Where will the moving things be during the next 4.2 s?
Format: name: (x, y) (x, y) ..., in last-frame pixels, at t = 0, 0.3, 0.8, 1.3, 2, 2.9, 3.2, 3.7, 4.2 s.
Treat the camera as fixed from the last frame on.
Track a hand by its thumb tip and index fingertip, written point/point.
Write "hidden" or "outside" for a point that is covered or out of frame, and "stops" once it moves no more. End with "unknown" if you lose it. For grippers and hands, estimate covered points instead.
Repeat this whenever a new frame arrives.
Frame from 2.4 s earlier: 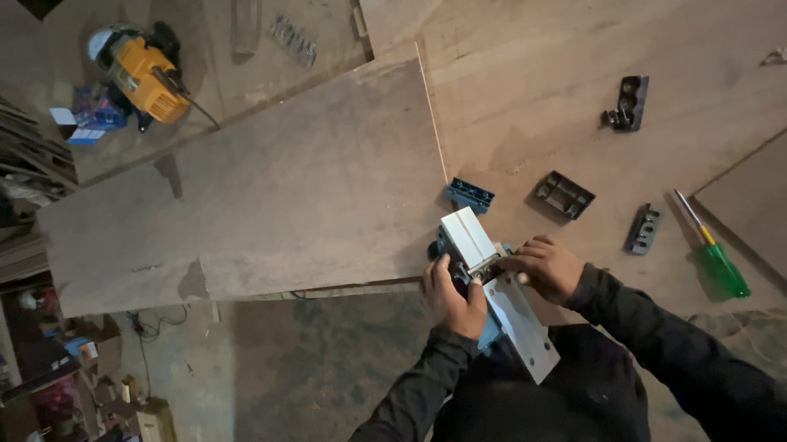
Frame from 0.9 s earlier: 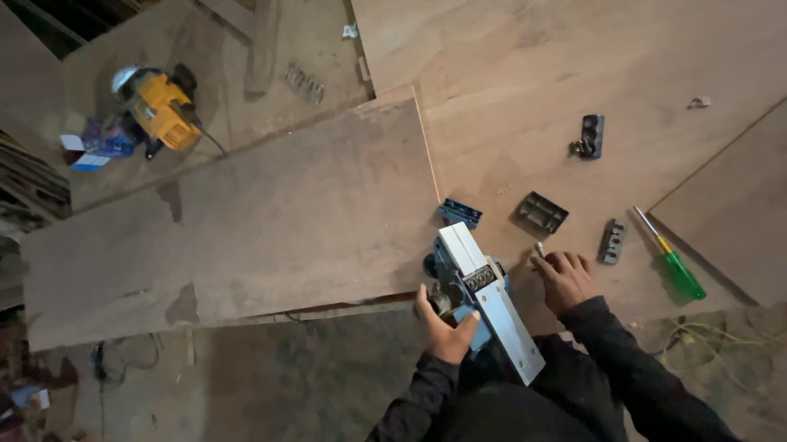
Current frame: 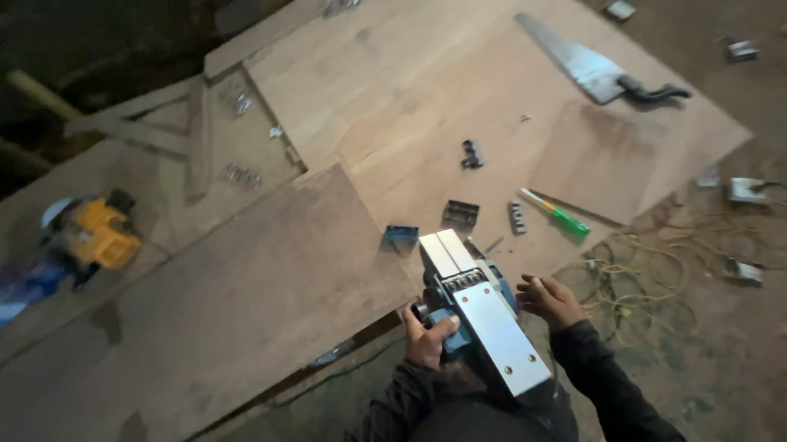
blue electric planer with silver sole: (480, 312) (539, 331) (604, 341) (633, 355) (612, 348) (613, 340) (620, 338) (641, 322) (635, 323)
left hand: (453, 317)/(429, 292) (500, 336)/(487, 298) (571, 320)/(580, 317) (606, 322)/(630, 332) (589, 312)/(611, 327) (589, 301)/(613, 316) (593, 306)/(617, 313) (606, 320)/(596, 289) (598, 341)/(555, 284)
right hand: (527, 270)/(512, 267) (576, 276)/(561, 272) (636, 294)/(621, 291) (655, 306)/(654, 305) (625, 299)/(625, 313) (631, 289)/(630, 297) (635, 289)/(633, 285) (677, 274)/(646, 254) (687, 286)/(650, 254)

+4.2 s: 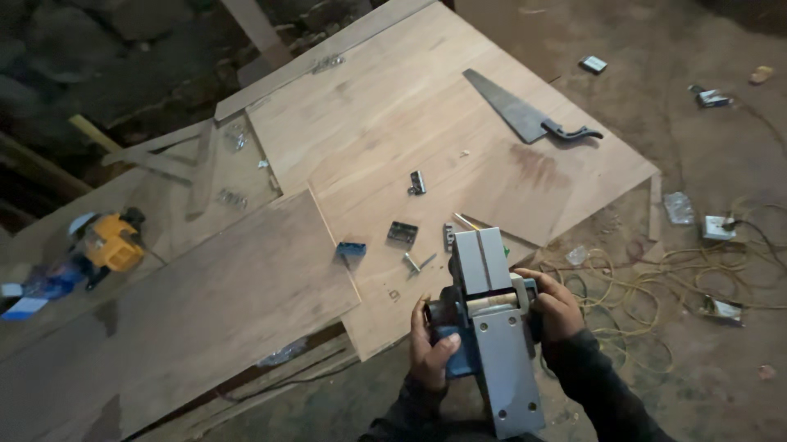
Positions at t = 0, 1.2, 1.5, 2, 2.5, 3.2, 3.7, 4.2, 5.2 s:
blue electric planer with silver sole: (492, 329) (389, 303) (369, 310) (356, 305) (363, 293) (387, 283) (387, 282) (386, 280) (390, 294)
grey metal planer blade with slotted plate: (449, 237) (449, 237) (449, 237) (449, 237) (455, 236) (464, 242) (439, 263) (378, 290) (373, 282)
left hand: (450, 340)/(431, 294) (354, 312)/(342, 281) (334, 312)/(329, 292) (330, 307)/(331, 297) (338, 296)/(333, 285) (374, 288)/(340, 290) (374, 298)/(335, 286) (374, 275)/(370, 263) (354, 276)/(339, 271)
right hand: (536, 299)/(515, 272) (413, 268)/(399, 249) (388, 272)/(377, 257) (364, 263)/(357, 260) (438, 234)/(440, 214) (451, 237)/(455, 215) (428, 253)/(424, 248) (387, 282)/(375, 274) (394, 273)/(394, 287)

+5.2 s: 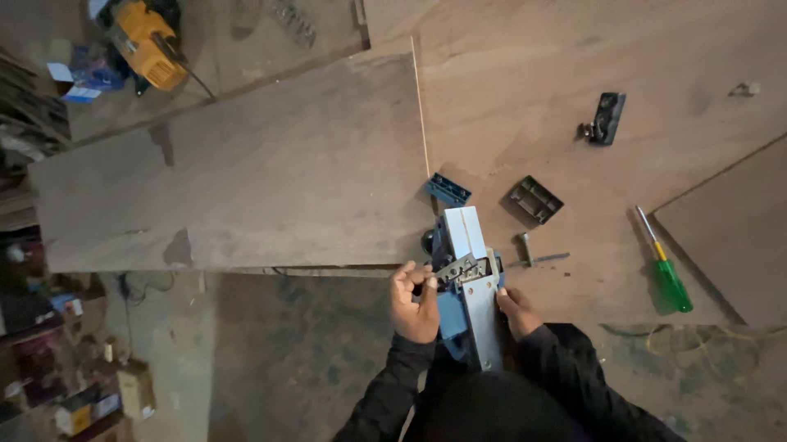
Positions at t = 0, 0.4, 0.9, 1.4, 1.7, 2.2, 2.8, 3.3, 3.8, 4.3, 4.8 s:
blue electric planer with silver sole: (471, 290) (462, 298) (439, 309) (437, 310) (435, 313) (438, 315) (428, 318) stops
grey metal planer blade with slotted plate: (454, 269) (428, 277) (387, 284) (384, 287) (387, 275) (413, 289) (422, 302) stops
left hand: (431, 274)/(413, 256) (409, 271)/(388, 245) (375, 274)/(357, 242) (371, 280)/(361, 246) (369, 272)/(355, 243) (390, 285)/(377, 256) (400, 294)/(387, 269) (402, 298)/(384, 269) (404, 297)/(382, 266) (406, 297)/(384, 268) (410, 293)/(389, 259)
right hand: (487, 270)/(479, 274) (488, 273)/(474, 290) (468, 307)/(477, 293) (469, 283)/(471, 278) (468, 291)/(466, 265) (476, 292)/(476, 272) (456, 308)/(457, 288) (453, 303)/(458, 296) (448, 303)/(456, 296) (449, 303)/(457, 298) (450, 298)/(464, 278)

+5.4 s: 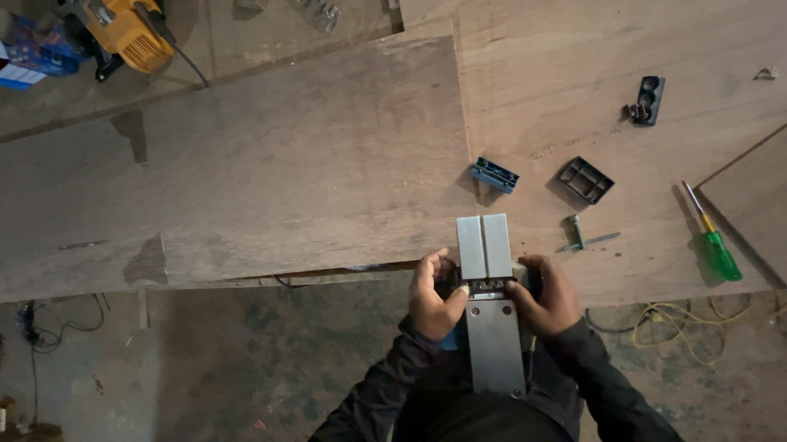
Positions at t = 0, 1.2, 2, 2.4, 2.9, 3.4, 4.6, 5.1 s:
blue electric planer with silver sole: (491, 307) (494, 304) (500, 305) (499, 307) (499, 305) (495, 301) (476, 296) (483, 285)
grey metal planer blade with slotted plate: (487, 289) (493, 284) (499, 285) (500, 286) (501, 286) (497, 282) (472, 274) (475, 260)
black three-hole blade clamp plate: (649, 101) (649, 101) (649, 101) (649, 101) (649, 101) (649, 101) (649, 101) (706, 73)
left hand: (462, 287)/(447, 252) (471, 287)/(460, 241) (485, 287)/(472, 240) (476, 281)/(478, 248) (482, 282)/(471, 245) (486, 282)/(472, 246) (454, 279)/(449, 254) (464, 262)/(456, 243)
right hand: (513, 285)/(526, 261) (514, 286)/(526, 261) (508, 283)/(525, 262) (530, 274)/(523, 253) (537, 284)/(525, 254) (529, 276)/(521, 246) (640, 135)/(667, 73) (674, 89)/(710, 45)

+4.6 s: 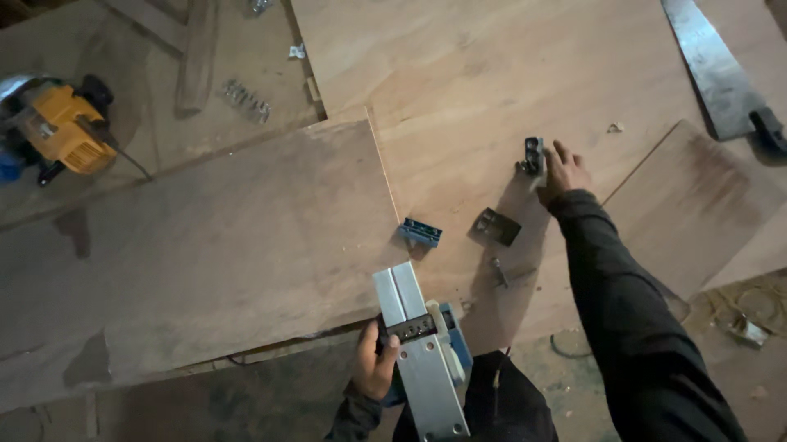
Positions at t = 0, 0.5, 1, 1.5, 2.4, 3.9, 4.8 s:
blue electric planer with silver sole: (418, 350) (420, 339) (431, 338) (433, 341) (423, 328) (423, 335) (419, 336)
grey metal planer blade with slotted plate: (412, 329) (410, 316) (420, 313) (421, 313) (411, 308) (410, 316) (407, 315)
black three-hole blade clamp plate: (534, 156) (562, 140) (559, 214) (555, 240) (341, 207) (382, 220) (411, 298)
left hand: (395, 337)/(390, 313) (398, 320)/(392, 302) (407, 311)/(399, 302) (408, 308)/(400, 303) (397, 299)/(391, 292) (388, 311)/(368, 296) (387, 311)/(386, 312)
right hand: (533, 188)/(539, 139) (544, 153)/(559, 120) (568, 213)/(554, 194) (594, 231)/(546, 234) (340, 231)/(320, 205) (390, 205)/(391, 199) (443, 292)/(443, 285)

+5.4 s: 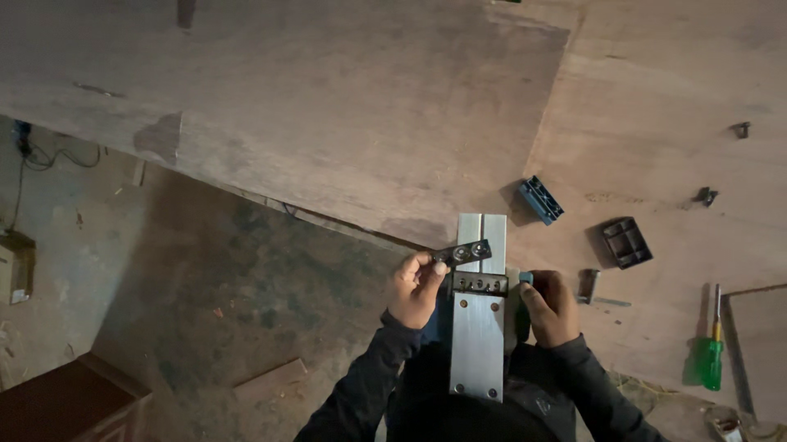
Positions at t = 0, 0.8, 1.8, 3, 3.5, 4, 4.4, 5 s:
black three-hole blade clamp plate: (464, 253) (453, 249) (440, 262) (443, 260) (440, 258) (441, 261) (479, 267) (461, 258)
left hand: (443, 263)/(441, 259) (434, 259)/(434, 250) (421, 248)/(429, 251) (423, 247)/(428, 248) (417, 249)/(421, 241) (418, 252)/(425, 248) (451, 265)/(448, 263) (440, 266)/(441, 261)
right hand: (524, 282)/(526, 271) (523, 280)/(524, 269) (497, 277)/(523, 266) (492, 279)/(521, 270) (519, 274)/(518, 266) (529, 282)/(531, 262) (515, 282)/(518, 261) (540, 279)/(539, 270)

